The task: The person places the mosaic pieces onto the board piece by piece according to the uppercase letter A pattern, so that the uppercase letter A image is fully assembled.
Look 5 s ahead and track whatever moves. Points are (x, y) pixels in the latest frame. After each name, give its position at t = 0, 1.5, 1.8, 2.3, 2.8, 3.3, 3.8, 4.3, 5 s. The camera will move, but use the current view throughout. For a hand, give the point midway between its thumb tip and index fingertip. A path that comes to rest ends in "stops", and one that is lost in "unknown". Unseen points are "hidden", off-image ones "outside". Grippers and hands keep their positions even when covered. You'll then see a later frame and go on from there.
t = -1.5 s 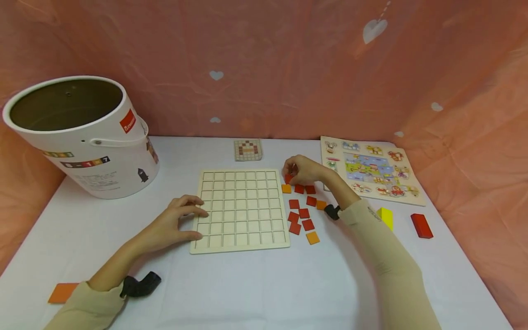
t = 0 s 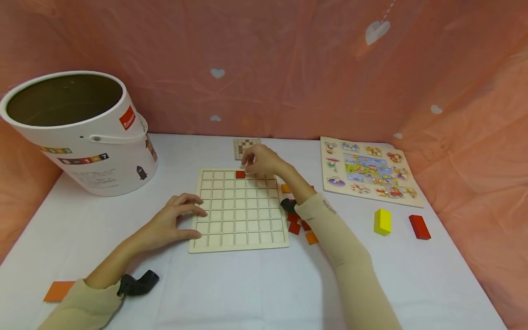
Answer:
red square mosaic tile: hidden (259, 169) (239, 169) (231, 180) stops
red square mosaic tile: (312, 189) (312, 189) (312, 189) (312, 189) (312, 189) (312, 189) (312, 189) (298, 187) (257, 177)
right hand: (243, 170) (255, 167) (235, 169) (227, 177) (225, 180) (243, 171) (289, 188) (291, 190) (252, 177)

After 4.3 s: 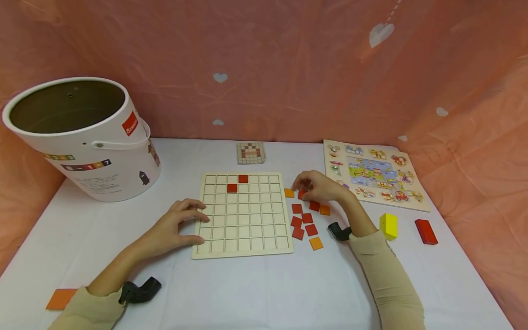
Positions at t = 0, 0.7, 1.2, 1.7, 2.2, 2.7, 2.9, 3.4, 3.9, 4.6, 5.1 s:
red square mosaic tile: (302, 194) (259, 183) (252, 186) (254, 192) (254, 191) stops
red square mosaic tile: (314, 206) (314, 206) (314, 206) (314, 206) (314, 206) (314, 206) (314, 206) (314, 205) (314, 205) (314, 211) (272, 194)
right hand: (294, 193) (255, 181) (247, 183) (249, 188) (245, 204) (247, 206) (246, 205) (276, 194) (308, 204) (308, 211) (268, 192)

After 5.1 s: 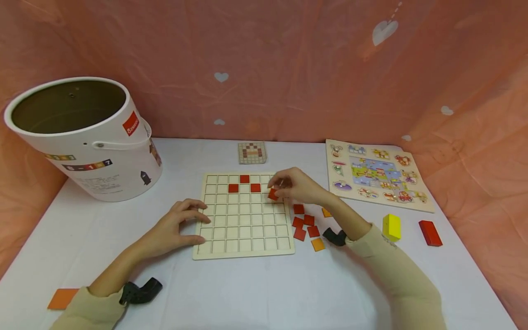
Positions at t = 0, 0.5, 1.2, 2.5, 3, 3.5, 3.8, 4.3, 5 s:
red square mosaic tile: (273, 194) (224, 195) (222, 197) stops
red square mosaic tile: (299, 209) hidden hidden (298, 208) (300, 208) (235, 203) (224, 208) (224, 208) (220, 210)
right hand: (270, 192) (221, 193) (221, 213) (290, 209) (292, 210) (232, 201) (221, 205) (224, 225) (232, 217)

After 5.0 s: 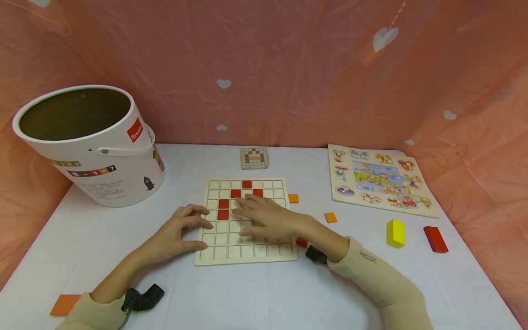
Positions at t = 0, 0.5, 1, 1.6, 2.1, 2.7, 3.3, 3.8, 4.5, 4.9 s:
red square mosaic tile: (300, 228) (300, 228) (300, 228) (303, 226) (289, 211) (227, 225) (227, 225) (222, 226) stops
right hand: (234, 221) (288, 191) (297, 226) (299, 229) (281, 214) (223, 225) (224, 240) (220, 246) (288, 195) (291, 199)

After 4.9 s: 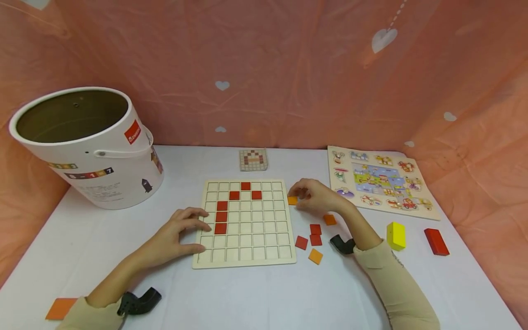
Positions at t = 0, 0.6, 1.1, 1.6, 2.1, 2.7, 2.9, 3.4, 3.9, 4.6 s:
red square mosaic tile: (315, 229) (315, 229) (316, 232) (317, 232) (296, 210) (269, 204) stops
right hand: (290, 201) (308, 227) (311, 233) (312, 233) (291, 210) (265, 203) (264, 204) (283, 224) (294, 244) (295, 247)

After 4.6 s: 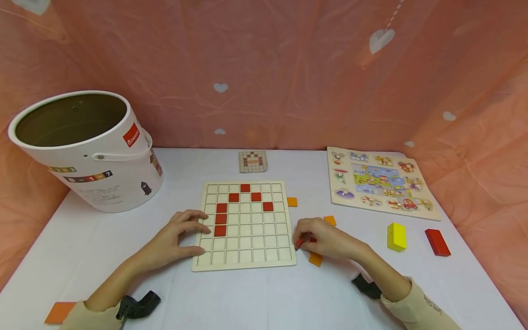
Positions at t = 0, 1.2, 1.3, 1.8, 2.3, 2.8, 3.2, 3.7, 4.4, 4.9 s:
red square mosaic tile: (300, 242) (269, 217) stops
red square mosaic tile: (313, 244) (313, 244) (313, 244) (313, 244) (316, 244) (285, 224) (270, 226) stops
orange square mosaic tile: (292, 202) (292, 202) (292, 202) (292, 202) (292, 202) (292, 202) (292, 202) (293, 202) (293, 204) (253, 206)
right hand: (294, 248) (265, 213) (266, 213) (301, 234) (310, 248) (281, 223) (266, 226) (280, 201) (285, 203) (250, 205)

